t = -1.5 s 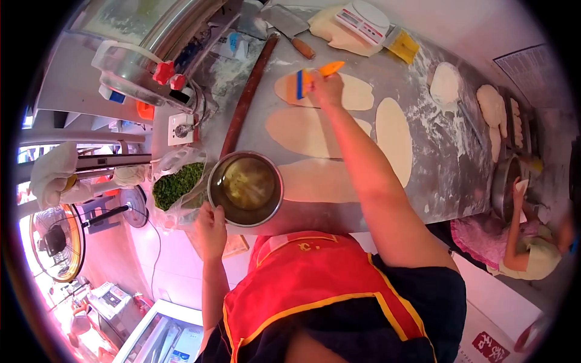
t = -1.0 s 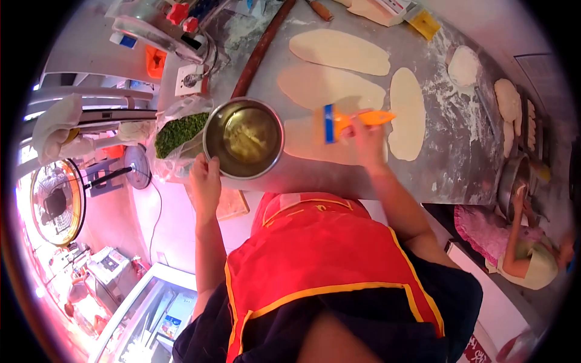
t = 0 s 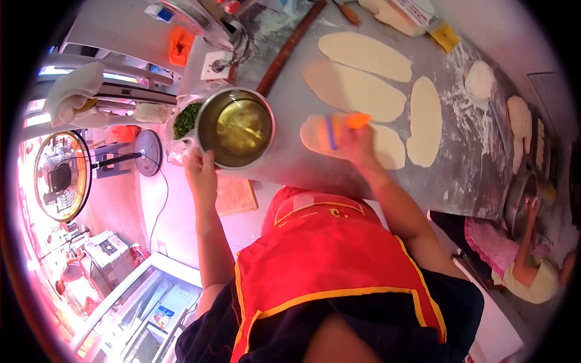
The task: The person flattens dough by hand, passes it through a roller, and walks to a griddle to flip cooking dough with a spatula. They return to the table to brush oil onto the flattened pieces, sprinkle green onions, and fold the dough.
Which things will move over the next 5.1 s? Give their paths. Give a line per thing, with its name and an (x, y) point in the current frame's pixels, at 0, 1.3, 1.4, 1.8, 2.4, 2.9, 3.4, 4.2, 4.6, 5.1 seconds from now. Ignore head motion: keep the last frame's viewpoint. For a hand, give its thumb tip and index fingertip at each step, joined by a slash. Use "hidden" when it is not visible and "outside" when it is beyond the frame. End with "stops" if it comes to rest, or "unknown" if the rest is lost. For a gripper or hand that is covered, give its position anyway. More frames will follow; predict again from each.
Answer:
metal bowl of oil: (235, 128) (275, 36) (273, 37) (275, 24) (272, 16) (273, 36) (161, 85) (180, 62) stops
orange and blue pastry brush: (343, 127) (187, 50) stops
white and blue seasoning bag: hidden (282, 1) (278, 1) outside outside outside (296, 5) (300, 8) stops
left hand: (209, 152)/(212, 157) (248, 60)/(243, 70) (247, 62)/(241, 73) (247, 48)/(246, 55) (253, 39)/(257, 43) (246, 61)/(250, 66) (149, 126)/(155, 123) (171, 84)/(173, 87) (141, 88)/(141, 90) (286, 111)/(282, 96)
right hand: (342, 126)/(341, 126) (299, 9)/(303, 9) (293, 4)/(295, 3) outside (312, 1)/outside (290, 8)/(277, 0) (289, 14)/(283, 3) (427, 86)/(427, 84) (414, 71)/(415, 66) (420, 103)/(420, 100)

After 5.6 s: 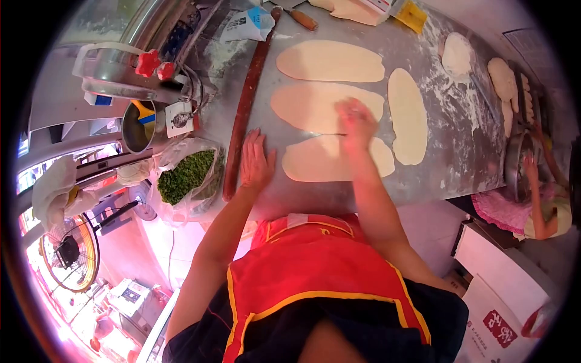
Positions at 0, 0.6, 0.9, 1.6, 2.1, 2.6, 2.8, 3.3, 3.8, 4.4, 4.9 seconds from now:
right hand: (353, 106)/(353, 100) (361, 157)/(357, 151) (372, 165)/(367, 158) (345, 72)/(341, 68) (238, 32)/(232, 30) (281, 31)/(277, 31) (379, 75)/(374, 72) (437, 123)/(433, 123) (438, 118)/(434, 117) (426, 95)/(425, 91) (261, 108)/(252, 100)

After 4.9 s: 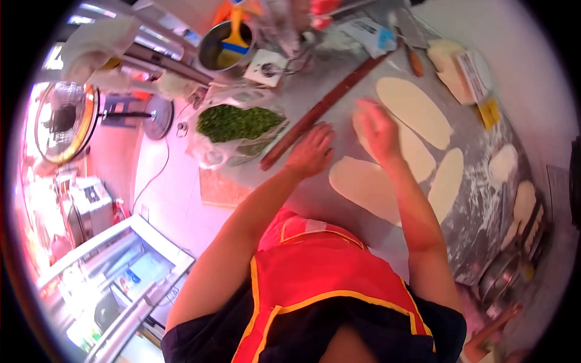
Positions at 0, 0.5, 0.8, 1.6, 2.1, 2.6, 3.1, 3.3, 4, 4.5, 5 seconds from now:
right hand: (364, 114)/(361, 103) (229, 145)/(228, 124) (234, 119)/(227, 113) (410, 95)/(412, 93) (404, 121)/(408, 120) (406, 142)/(403, 135) (377, 193)/(376, 178) (383, 202)/(385, 187) (252, 135)/(250, 127) (320, 136)/(317, 132) (380, 197)/(381, 192)

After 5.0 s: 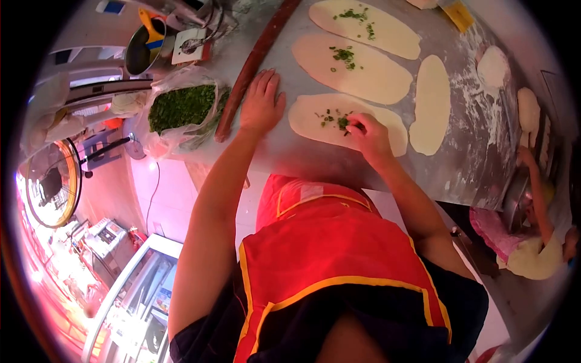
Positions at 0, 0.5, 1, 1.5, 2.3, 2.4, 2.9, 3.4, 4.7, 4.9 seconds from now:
pinch of chopped green onions: hidden hidden hidden (190, 102) (430, 85) (438, 84) (437, 91) (433, 101) stops
right hand: (351, 127)/(350, 121) (376, 80)/(374, 71) (195, 98)/(191, 94) (186, 106)/(181, 104) (432, 81)/(431, 76) (442, 82)/(443, 77) (449, 101)/(450, 89) (422, 139)/(434, 124) (332, 25)/(344, 8) unknown

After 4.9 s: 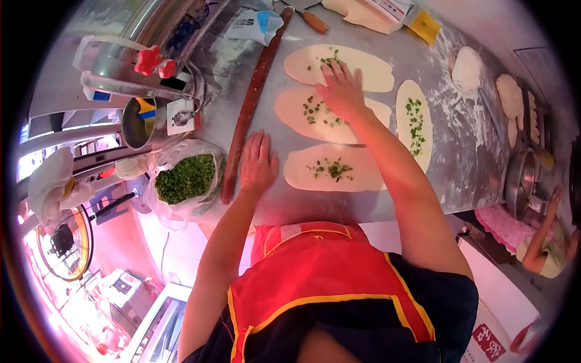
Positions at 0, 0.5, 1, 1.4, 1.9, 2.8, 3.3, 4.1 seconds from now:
flattened oval dough piece: (335, 168) (335, 168) (335, 168) (335, 168) (343, 167) (358, 167) (353, 165) (370, 168)
left hand: (273, 154)/(267, 135) (274, 155)/(268, 136) (274, 155)/(268, 137) (275, 156)/(270, 139) (292, 177)/(283, 164) (330, 183)/(337, 165) (312, 170)/(309, 164) (362, 186)/(371, 174)

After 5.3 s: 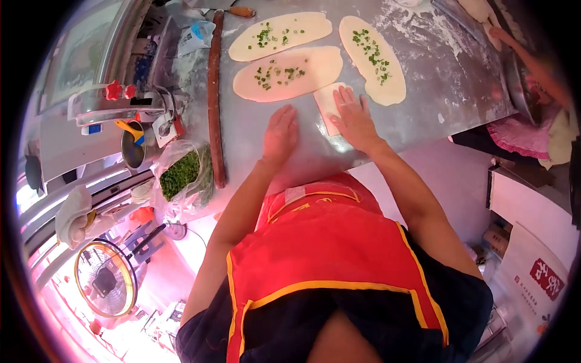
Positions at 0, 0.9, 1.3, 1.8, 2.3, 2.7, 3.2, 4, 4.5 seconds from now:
flattened oval dough piece: (288, 74) (288, 74) (288, 74) (288, 74) (298, 68) (296, 67) (308, 64) stops
left hand: (294, 123)/(294, 111) (249, 124)/(249, 116) (240, 111)/(238, 103) (246, 84)/(241, 91) (273, 69)/(269, 63) (265, 74)/(255, 60) (287, 65)/(285, 69) (302, 74)/(307, 55) (312, 71)/(315, 58)
right hand: (332, 118)/(338, 94) (309, 163)/(310, 164) (339, 113)/(339, 107) (343, 109)/(338, 99) (285, 90)/(284, 70) (282, 83)/(279, 66) (283, 59)/(286, 59) (324, 59)/(331, 50) (317, 57)/(320, 53)

